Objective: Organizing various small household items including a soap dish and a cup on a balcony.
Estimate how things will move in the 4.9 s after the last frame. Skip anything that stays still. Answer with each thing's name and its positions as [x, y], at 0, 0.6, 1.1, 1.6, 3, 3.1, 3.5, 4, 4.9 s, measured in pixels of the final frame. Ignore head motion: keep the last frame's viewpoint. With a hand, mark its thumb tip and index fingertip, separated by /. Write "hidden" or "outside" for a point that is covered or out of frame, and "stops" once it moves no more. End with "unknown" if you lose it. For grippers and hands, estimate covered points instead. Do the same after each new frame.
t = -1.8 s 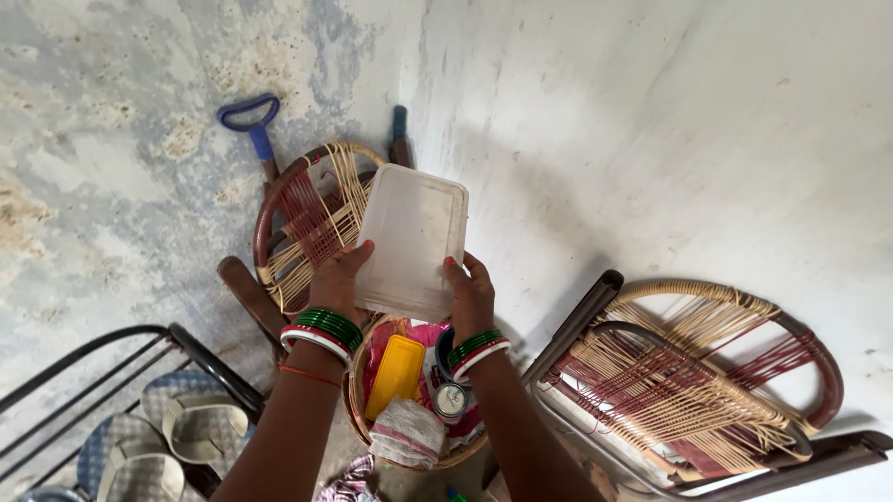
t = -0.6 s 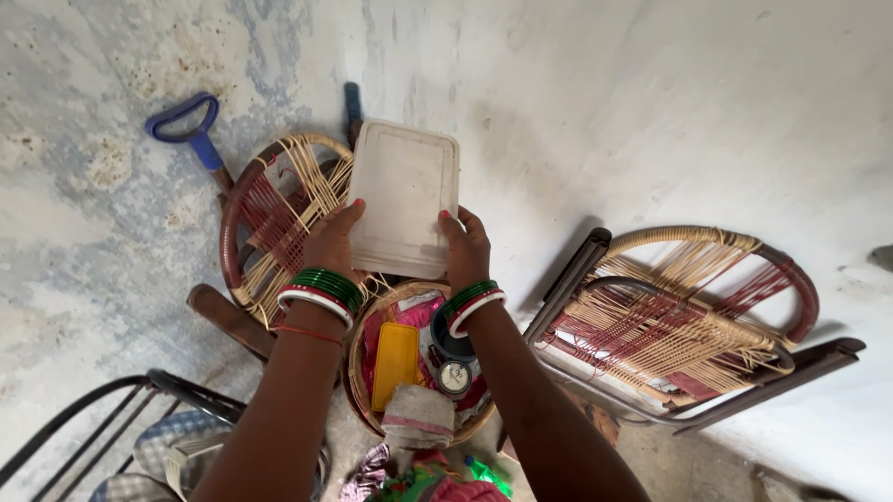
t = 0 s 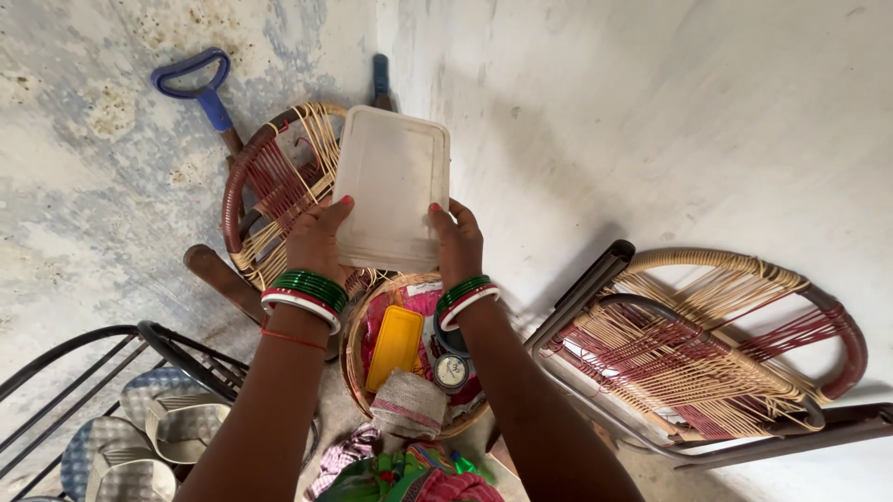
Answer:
translucent plastic container: [392, 188] [388, 181] [397, 224] [400, 236] [400, 274] [398, 275] [396, 277] [398, 312] [394, 331]
left hand: [344, 200]/[342, 199] [333, 190]/[340, 188] [353, 237]/[354, 235] [361, 244]/[364, 244] [371, 289]/[367, 283] [368, 291]/[365, 286] [368, 290]/[366, 286] [373, 327]/[370, 323] [375, 344]/[372, 343]
right hand: [435, 207]/[437, 201] [428, 177]/[431, 177] [434, 221]/[435, 222] [437, 236]/[437, 234] [425, 287]/[427, 278] [422, 291]/[424, 279] [418, 297]/[421, 285] [418, 327]/[420, 317] [413, 342]/[416, 334]

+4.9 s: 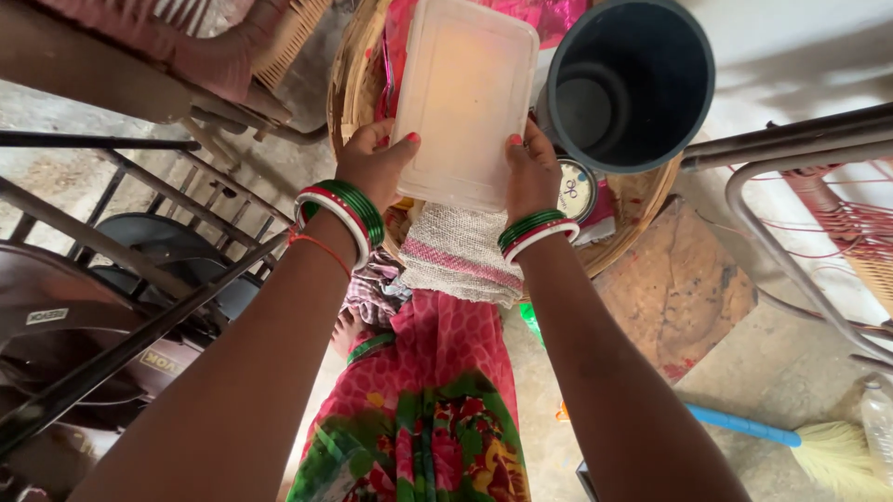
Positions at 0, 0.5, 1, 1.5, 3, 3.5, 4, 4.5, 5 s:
translucent plastic container: [465, 100] [448, 104] [442, 118] [442, 125] [436, 129] [441, 127] [448, 126] [493, 140] [493, 140]
left hand: [415, 138]/[404, 126] [406, 135]/[392, 126] [405, 140]/[391, 125] [406, 142]/[392, 115] [397, 177]/[406, 108] [393, 184]/[402, 135] [382, 210]/[380, 170] [403, 211]/[390, 185] [398, 206]/[390, 155]
right hand: [511, 138]/[517, 113] [489, 134]/[493, 114] [479, 137]/[485, 112] [479, 142]/[488, 117] [447, 159]/[457, 140] [459, 169]/[465, 147] [452, 201]/[456, 180] [462, 224]/[466, 200] [550, 265]/[558, 224]

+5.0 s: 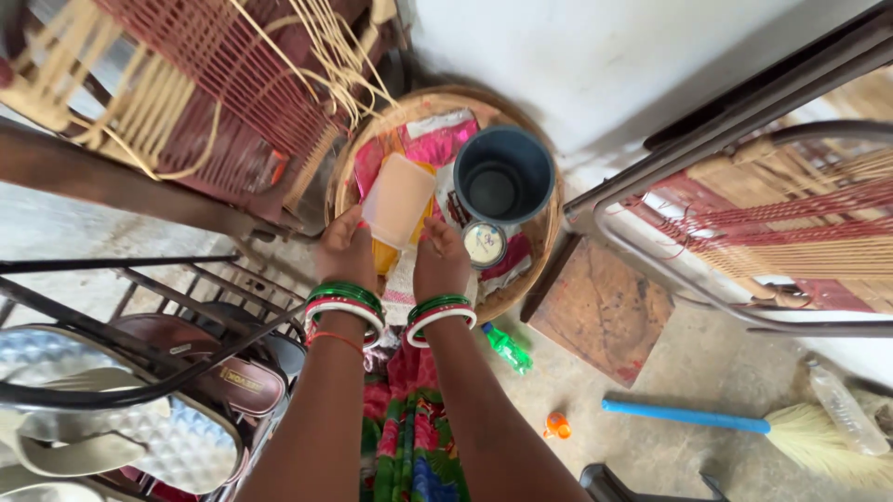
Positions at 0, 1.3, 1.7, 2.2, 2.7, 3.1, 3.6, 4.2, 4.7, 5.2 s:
left hand: [364, 225]/[359, 208] outside outside unknown
right hand: [426, 236]/[429, 221] outside outside unknown

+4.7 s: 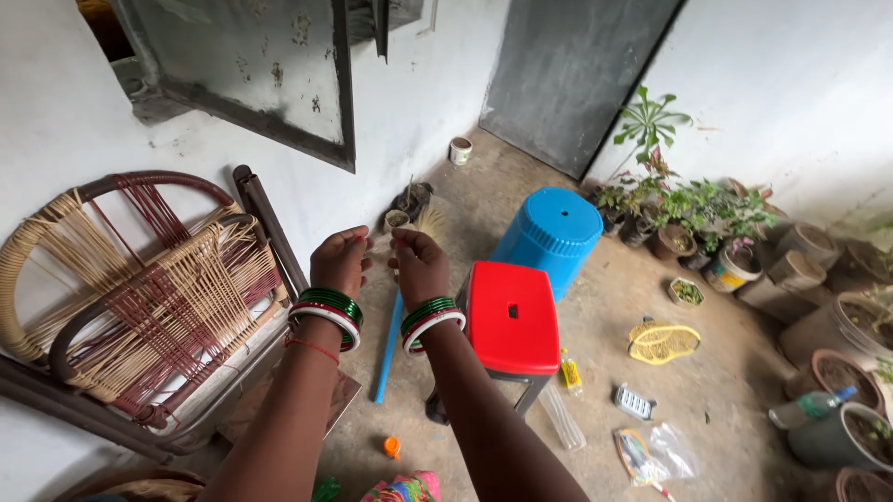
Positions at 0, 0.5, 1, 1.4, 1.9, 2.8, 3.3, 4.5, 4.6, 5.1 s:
left hand: [363, 239]/[368, 232] [374, 277]/[381, 270] [401, 295]/[409, 287] [454, 310]/[462, 301] [542, 317]/[546, 308] [662, 334]/[665, 327] [694, 332]/[699, 326] [678, 307]/[687, 307] [673, 300]/[682, 299] [712, 282]/[716, 281]
right hand: [401, 244]/[393, 233] [410, 291]/[405, 279] [431, 315]/[428, 299] [483, 329]/[478, 313] [576, 339]/[569, 321] [699, 357]/[688, 340] [724, 355]/[717, 338] [704, 334]/[703, 320] [699, 326]/[697, 314] [743, 305]/[737, 293]

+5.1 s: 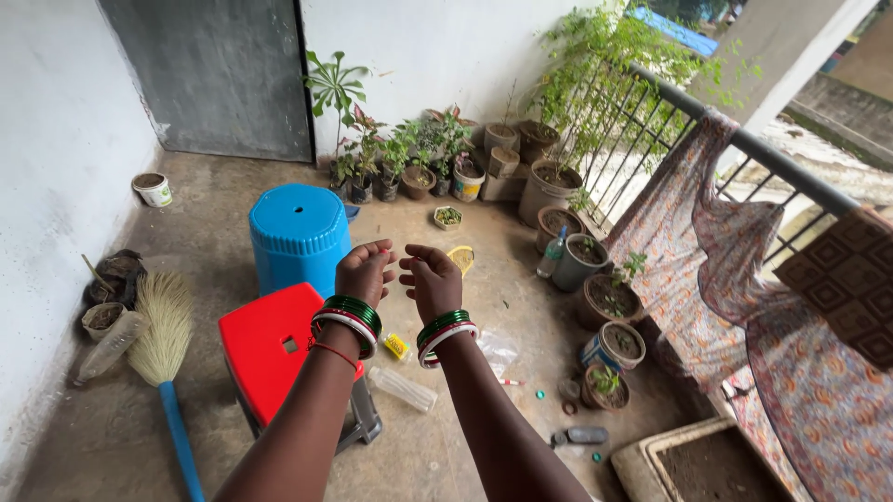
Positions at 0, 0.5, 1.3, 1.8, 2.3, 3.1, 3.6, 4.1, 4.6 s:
left hand: [384, 251]/[391, 245] [446, 228]/[449, 221] [520, 225]/[522, 222] [500, 209]/[504, 207] [499, 201]/[504, 200] [492, 209]/[497, 209] [504, 190]/[509, 191] [535, 178]/[537, 178] [550, 179]/[552, 179]
right hand: [415, 260]/[408, 249] [477, 234]/[467, 225] [548, 240]/[541, 231] [525, 221]/[520, 214] [522, 212]/[520, 204] [515, 224]/[514, 217] [526, 207]/[523, 200] [556, 190]/[551, 184] [570, 192]/[565, 187]

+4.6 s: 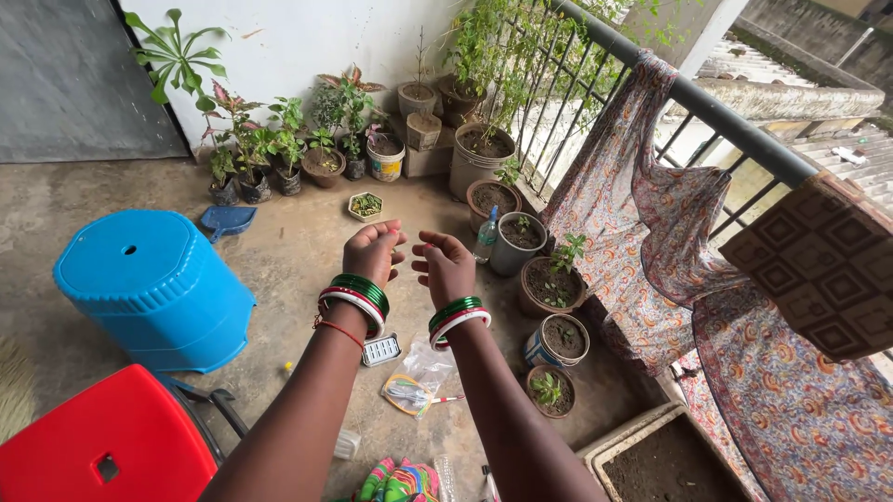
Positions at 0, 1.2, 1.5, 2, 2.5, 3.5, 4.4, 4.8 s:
left hand: [394, 231]/[401, 227] [361, 193]/[370, 190] [349, 183]/[358, 180] [362, 151]/[369, 149] [387, 148]/[391, 145] [372, 144]/[376, 140] [359, 170]/[363, 167] [381, 162]/[385, 159]
right hand: [428, 246]/[422, 236] [397, 209]/[394, 198] [390, 201]/[387, 190] [397, 163]/[393, 155] [419, 153]/[412, 145] [404, 154]/[397, 147] [389, 181]/[382, 174] [410, 173]/[403, 166]

